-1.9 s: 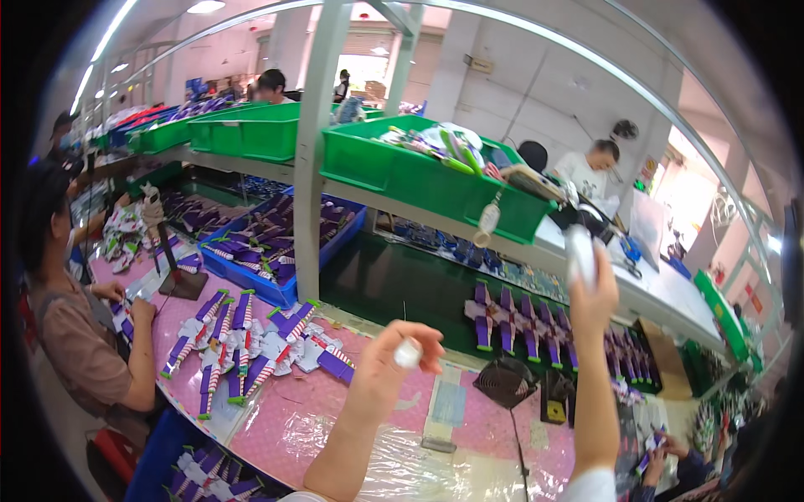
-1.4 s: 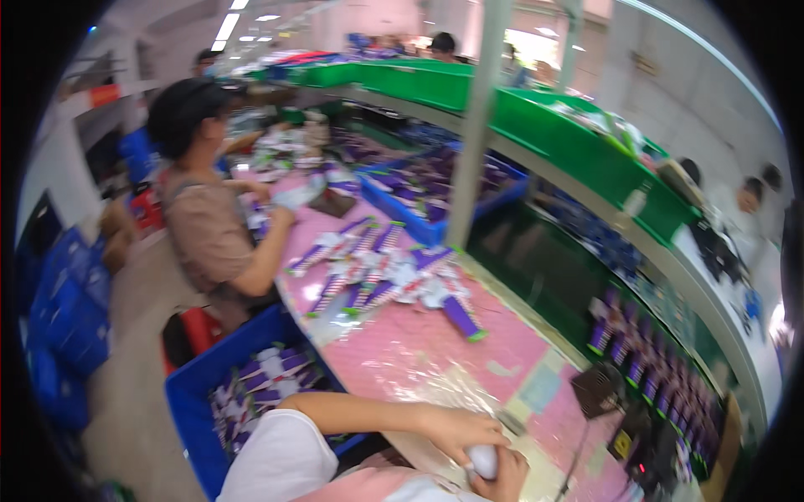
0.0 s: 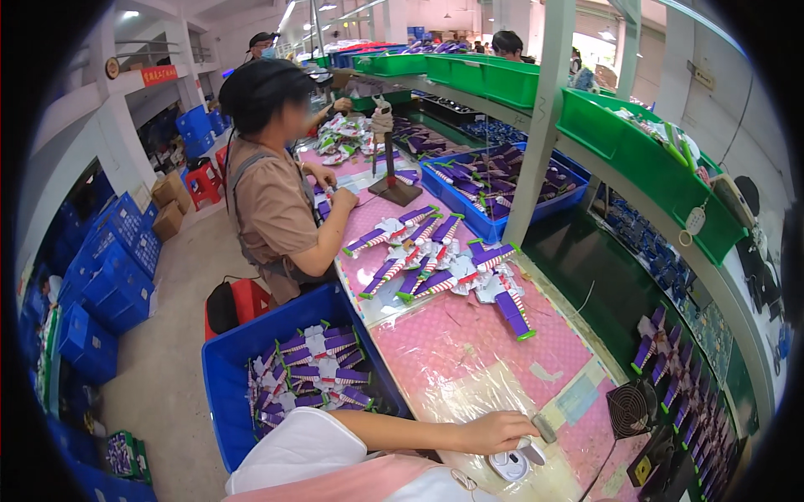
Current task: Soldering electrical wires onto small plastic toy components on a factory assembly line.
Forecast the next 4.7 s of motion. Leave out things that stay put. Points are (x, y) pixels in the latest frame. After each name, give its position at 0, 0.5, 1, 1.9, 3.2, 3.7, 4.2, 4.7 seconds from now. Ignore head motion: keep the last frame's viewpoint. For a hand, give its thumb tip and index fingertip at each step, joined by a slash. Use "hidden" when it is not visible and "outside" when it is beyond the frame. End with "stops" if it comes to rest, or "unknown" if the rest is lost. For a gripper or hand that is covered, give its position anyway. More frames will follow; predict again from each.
white earbud charging case: (513, 461) (514, 461) (511, 462) (517, 457) (504, 456) (506, 455) (500, 451) (507, 456)
left hand: (516, 443)/(537, 435) (512, 447)/(533, 436) (512, 450)/(533, 439) (516, 439)/(532, 432) (509, 469)/(543, 456) unknown

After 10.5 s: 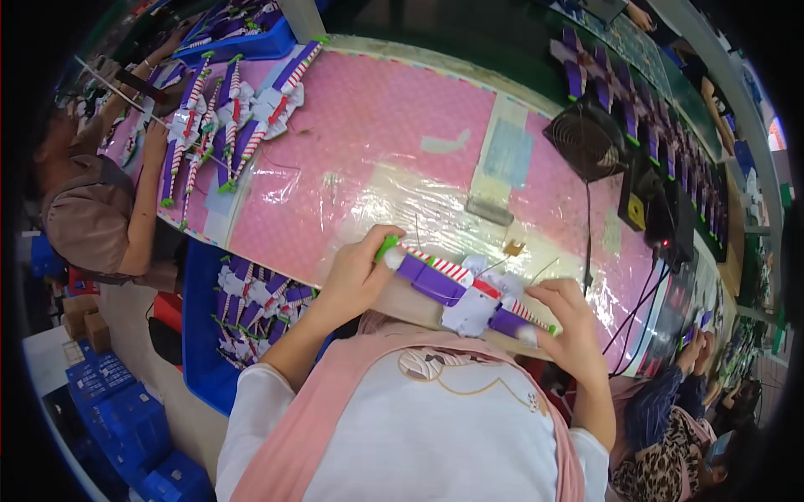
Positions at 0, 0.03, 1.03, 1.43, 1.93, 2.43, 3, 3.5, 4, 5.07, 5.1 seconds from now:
small green circuit board: (513, 248) (514, 250) hidden hidden (493, 254) (453, 238) (477, 246) (476, 249) (475, 254) (483, 245) (483, 245)
left hand: (392, 249)/(390, 236) (396, 251)/(393, 242) (401, 288)/(398, 271) (386, 280)/(388, 272) (477, 265)/(489, 246) (446, 252)/(453, 234) (456, 258)/(460, 244) (454, 260)/(457, 244) (456, 262)/(458, 250) (464, 256)/(479, 245) (464, 259)/(481, 248)
right hand: (529, 322)/(530, 295) (523, 316)/(523, 294) (437, 275)/(451, 278) (464, 247)/(460, 238) (505, 272)/(503, 262) (495, 263)/(489, 256) (478, 264)/(477, 263) (476, 265)/(476, 261) (479, 267)/(479, 261) (487, 255)/(478, 265) (487, 253)/(476, 266)

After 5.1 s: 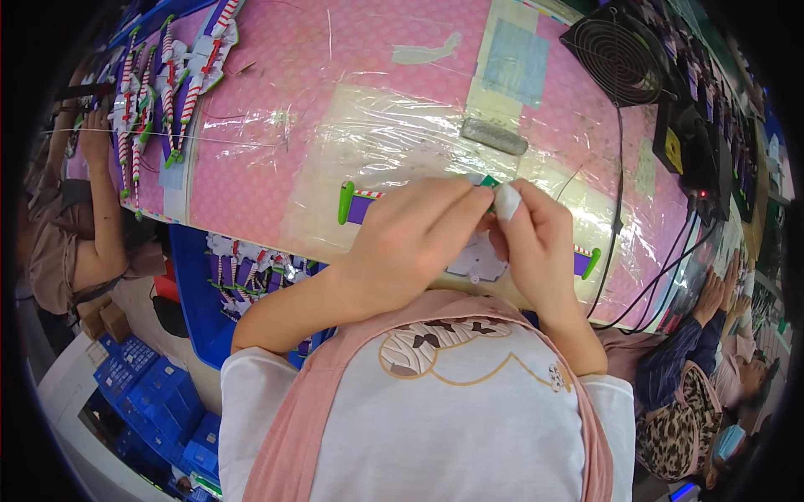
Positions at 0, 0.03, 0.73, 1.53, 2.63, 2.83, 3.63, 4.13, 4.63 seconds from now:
small green circuit board: (489, 183) (490, 183) (482, 174) (492, 177) (493, 187) (494, 178) (486, 189) (485, 199) hidden
left hand: (462, 201)/(483, 187) (462, 205)/(485, 192) (465, 183)/(463, 172) (460, 190)/(466, 173) (470, 219)/(479, 206) (465, 204)/(477, 190) (460, 205)/(465, 191) (445, 212)/(450, 197) (453, 237)/(469, 218)
right hand: (495, 196)/(484, 207) (495, 194)/(482, 209) (530, 205)/(526, 190) (500, 193)/(495, 186) (510, 191)/(492, 197) (506, 172)/(496, 197) (495, 202)/(485, 193) (506, 209)/(498, 192) (510, 218)/(498, 200)

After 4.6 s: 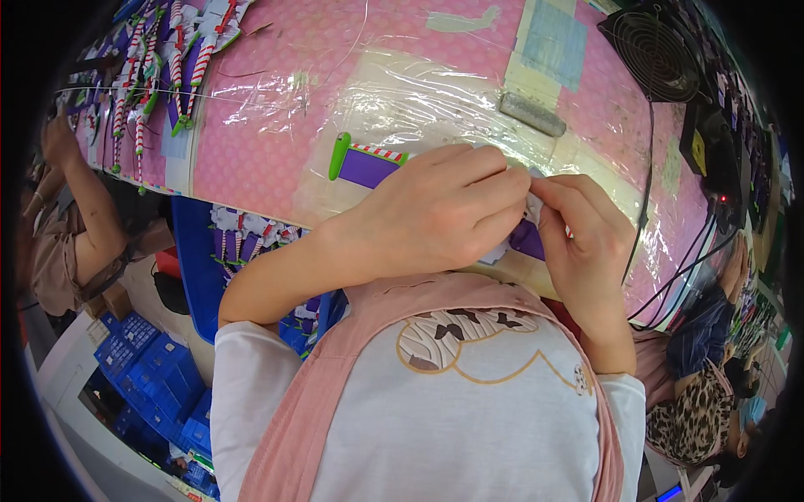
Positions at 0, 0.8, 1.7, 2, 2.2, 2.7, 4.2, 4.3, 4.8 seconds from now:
left hand: (487, 218)/(506, 198) (496, 217)/(513, 200) (493, 178)/(494, 160) (493, 180)/(495, 162) (492, 181)/(495, 164) (490, 181)/(496, 162) (498, 186)/(498, 166) (498, 187)/(501, 167) (500, 191)/(505, 172)
right hand: (546, 202)/(537, 182) (552, 208)/(550, 188) (536, 183)/(529, 177) stops

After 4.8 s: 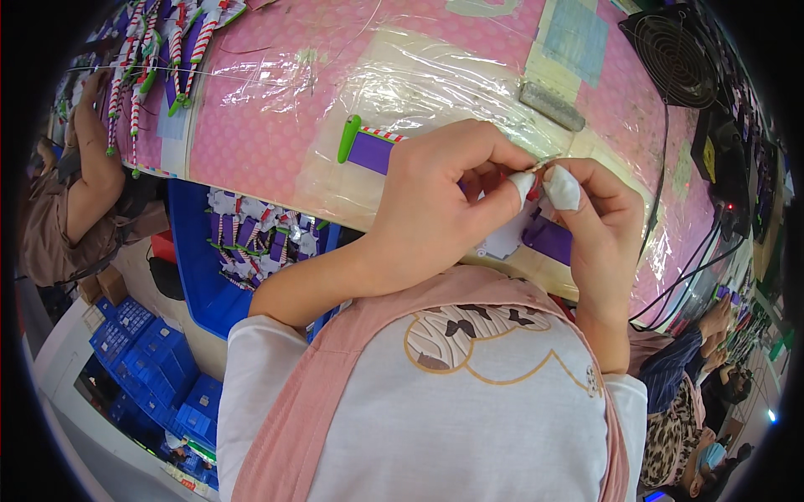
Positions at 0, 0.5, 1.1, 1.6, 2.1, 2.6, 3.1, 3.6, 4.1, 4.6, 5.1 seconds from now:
small green circuit board: (544, 162) (554, 176) (546, 163) (551, 158) (550, 162) (543, 128) (536, 103) stops
black soldering iron: (730, 151) (730, 151) (730, 151) (730, 151) (730, 151) (730, 151) (730, 151) (730, 151) (734, 169) (625, 168) (613, 168)
thin silver solder wire: (170, 70) (170, 70) (170, 70) (170, 70) (170, 70) (170, 70) (170, 70) (190, 77) (220, 88) (242, 113) (256, 93)
left hand: (514, 182)/(521, 162) (515, 194)/(539, 181) (511, 196)/(530, 175) (518, 192)/(526, 179) (514, 193)/(527, 178) (518, 128)/(532, 105) (390, 45)/(374, 18) (486, 169)/(505, 156) (414, 153)/(429, 135) (440, 162)/(444, 149) (444, 142)/(454, 127)
right hand: (556, 174)/(542, 170) (564, 187)/(553, 177) (569, 177)/(545, 166) (559, 134)/(548, 182) (572, 143)/(552, 187) (543, 85)/(564, 104) (664, 132)/(641, 145) (643, 159)/(630, 143) (753, 188)/(738, 170) (662, 182)/(643, 176) (649, 173)/(630, 177)

